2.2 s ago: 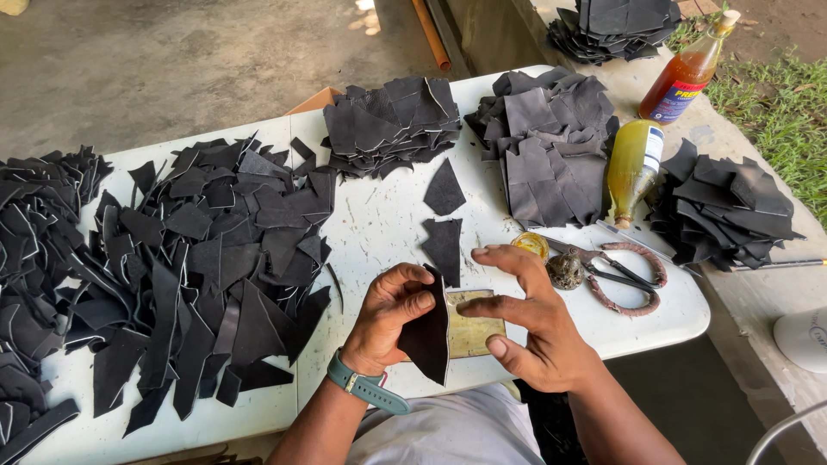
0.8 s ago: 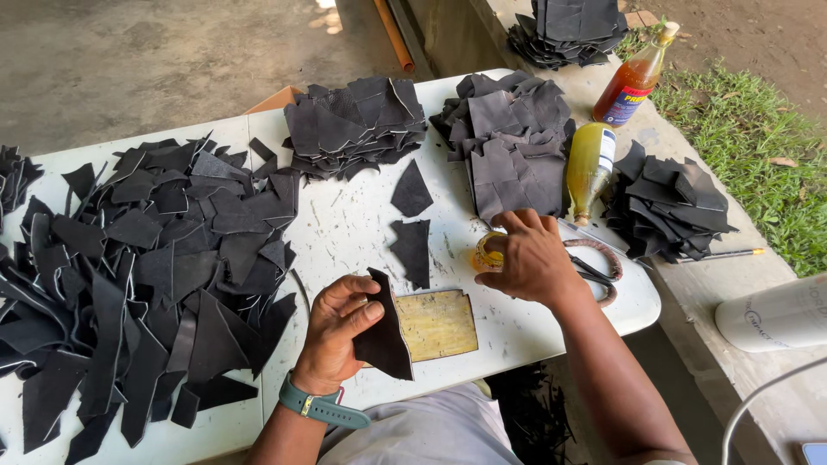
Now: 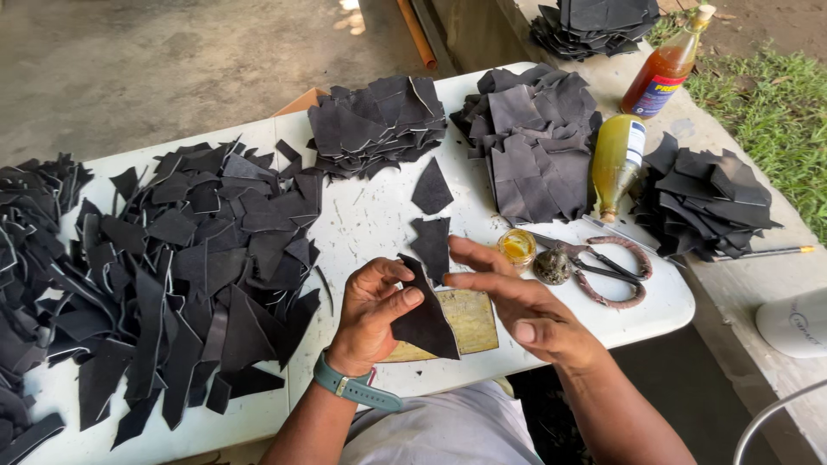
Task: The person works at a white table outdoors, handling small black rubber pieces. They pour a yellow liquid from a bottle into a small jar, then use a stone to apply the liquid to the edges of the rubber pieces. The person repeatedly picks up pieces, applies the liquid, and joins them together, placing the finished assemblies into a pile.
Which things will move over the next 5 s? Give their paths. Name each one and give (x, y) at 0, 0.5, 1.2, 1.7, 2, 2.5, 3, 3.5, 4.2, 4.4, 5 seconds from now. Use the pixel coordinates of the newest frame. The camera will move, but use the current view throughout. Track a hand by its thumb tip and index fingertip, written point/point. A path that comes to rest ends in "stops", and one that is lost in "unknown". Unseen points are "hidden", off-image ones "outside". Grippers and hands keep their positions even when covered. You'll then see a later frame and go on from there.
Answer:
black rubber piece with a notched, pointed tip: (424, 318) (412, 298) (413, 315) (399, 308) (406, 322) (403, 331) (397, 327) (410, 240) stops
left hand: (417, 296)/(406, 280) (402, 277)/(390, 261) (401, 286)/(391, 269) (389, 280)/(380, 265) (398, 291)/(390, 276) (403, 299)/(396, 284) (395, 292)/(388, 275) (402, 254)/(407, 257) (383, 265)/(389, 253) (293, 231)/(292, 221) (303, 206)/(292, 192)
right hand: (524, 337)/(459, 286) (480, 371)/(443, 307) (467, 372)/(441, 316) (471, 416)/(444, 367) (448, 372)/(432, 319) (447, 350)/(429, 295) (453, 361)/(425, 308) (538, 321)/(523, 274) (496, 323)/(486, 283) (483, 324)/(474, 283) (487, 334)/(479, 295)

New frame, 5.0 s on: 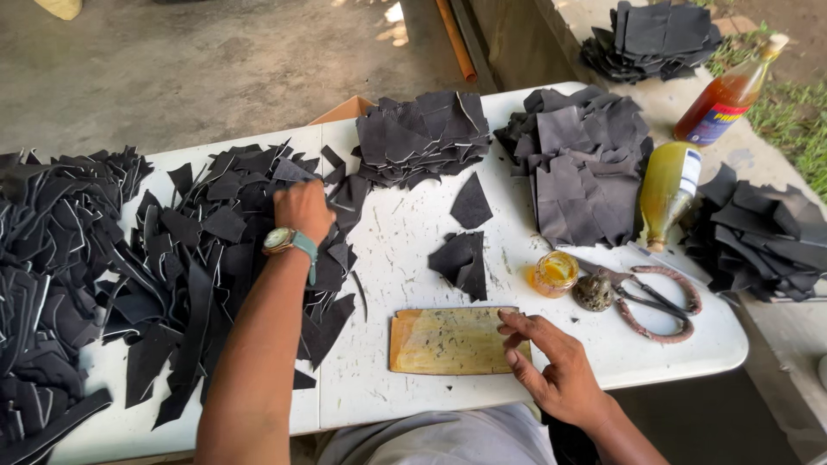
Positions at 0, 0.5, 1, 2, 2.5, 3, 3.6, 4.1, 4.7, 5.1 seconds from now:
tapered wedge-shaped black rubber piece: hidden (388, 292) (406, 334) (439, 321) (454, 334) (448, 328) (439, 315) (439, 299) (434, 273) (428, 270)
left hand: (329, 208)/(319, 193) (378, 282)/(375, 262) (403, 323)/(394, 302) (438, 305)/(442, 279) (451, 315)/(457, 283) (445, 307)/(452, 277) (437, 321)/(436, 299) (440, 321)/(437, 288) (443, 313)/(433, 253) (438, 313)/(427, 244)
right hand: (509, 353)/(503, 313) (501, 335)/(493, 297) (547, 292)/(551, 261) (538, 338)/(525, 291) (499, 332)/(489, 272) (485, 377)/(470, 329) (550, 284)/(547, 262) (519, 349)/(490, 284) (489, 378)/(458, 300) (481, 378)/(464, 319)

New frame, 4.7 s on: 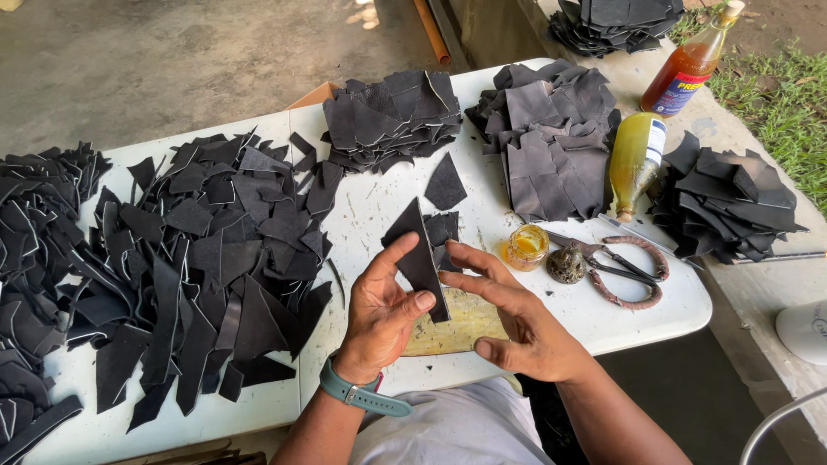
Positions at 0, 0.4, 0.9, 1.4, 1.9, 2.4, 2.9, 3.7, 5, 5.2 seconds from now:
tapered wedge-shaped black rubber piece: (419, 258) (412, 255) (411, 264) (422, 302) (418, 285) (403, 257) (439, 187) stops
long black rubber strip with pointed ends: hidden hidden hidden hidden hidden hidden hidden hidden (372, 299) (391, 296)
left hand: (430, 297)/(418, 239) (424, 296)/(411, 230) (415, 297)/(410, 239) (420, 321)/(422, 264) (416, 309)/(419, 253) (404, 276)/(387, 227) (416, 205)/(432, 194) (344, 181)/(356, 167) (371, 302)/(372, 275) (388, 306)/(388, 270)
right hand: (476, 356)/(444, 283) (469, 357)/(450, 300) (460, 379)/(437, 336) (458, 295)/(444, 239) (461, 342)/(433, 292) (458, 388)/(430, 349) (484, 359)/(466, 318) (473, 360)/(460, 300) (519, 275)/(524, 247) (513, 277)/(524, 252)

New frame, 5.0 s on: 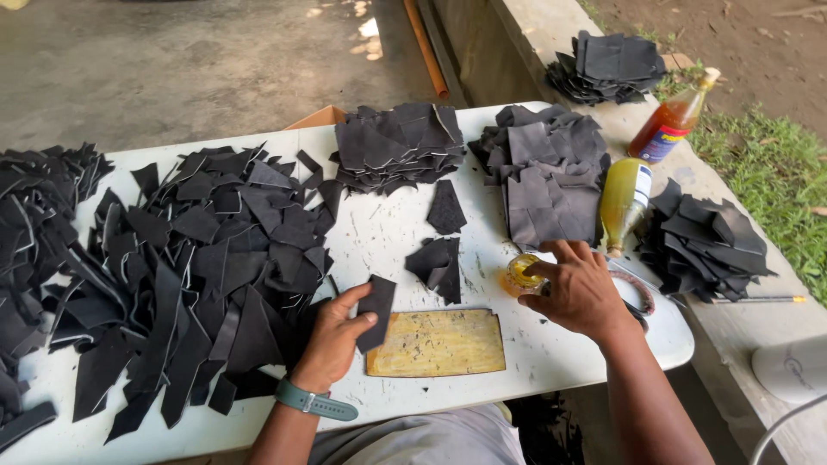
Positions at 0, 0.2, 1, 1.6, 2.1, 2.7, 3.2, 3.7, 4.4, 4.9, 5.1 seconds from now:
long black rubber strip with pointed ends: (375, 313) (395, 311) (398, 330) (426, 328) (412, 349) (408, 351) (403, 347) (412, 344) (428, 324) (421, 309) (418, 302)
left hand: (374, 315)/(376, 288) (392, 320)/(394, 285) (390, 300)/(381, 295) (415, 290)/(407, 292) (423, 318)/(428, 283) (422, 319)/(428, 287) (411, 314)/(414, 283) (414, 327)/(412, 298) (425, 318)/(423, 285) (425, 328)/(413, 264) (422, 322)/(407, 259)
right hand: (523, 299)/(529, 271) (517, 300)/(528, 277) (548, 307)/(548, 281) (425, 351)/(465, 269) (482, 346)/(457, 297) (469, 347)/(449, 300) (472, 367)/(467, 333) (537, 291)/(528, 270) (492, 371)/(452, 321) (482, 386)/(451, 341) (474, 389)/(445, 341)

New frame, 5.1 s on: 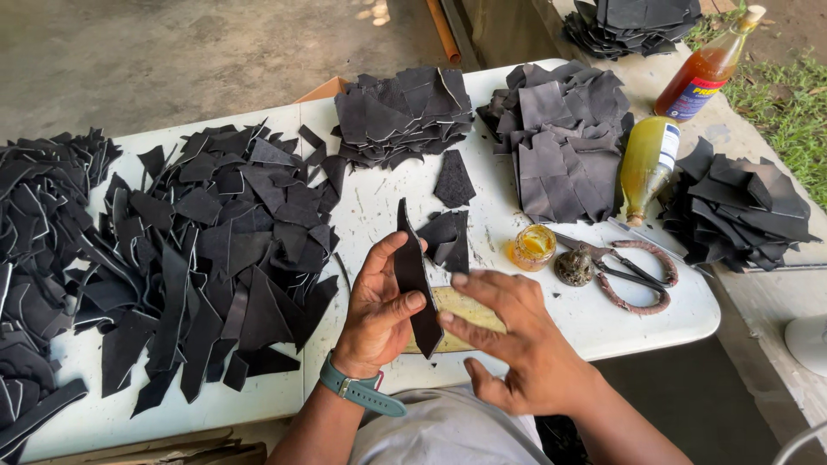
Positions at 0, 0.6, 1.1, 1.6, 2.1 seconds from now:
long black rubber strip with pointed ends: (416, 280) (417, 299) (394, 314) (379, 293) (434, 220)
left hand: (420, 300)/(404, 237) (419, 309)/(413, 248) (406, 293)/(401, 282) (368, 268)/(367, 258) (420, 224)/(410, 215)
right hand: (475, 366)/(442, 319) (464, 335)/(437, 294) (515, 257)/(515, 204) (550, 268)/(557, 219) (464, 282)/(487, 204)

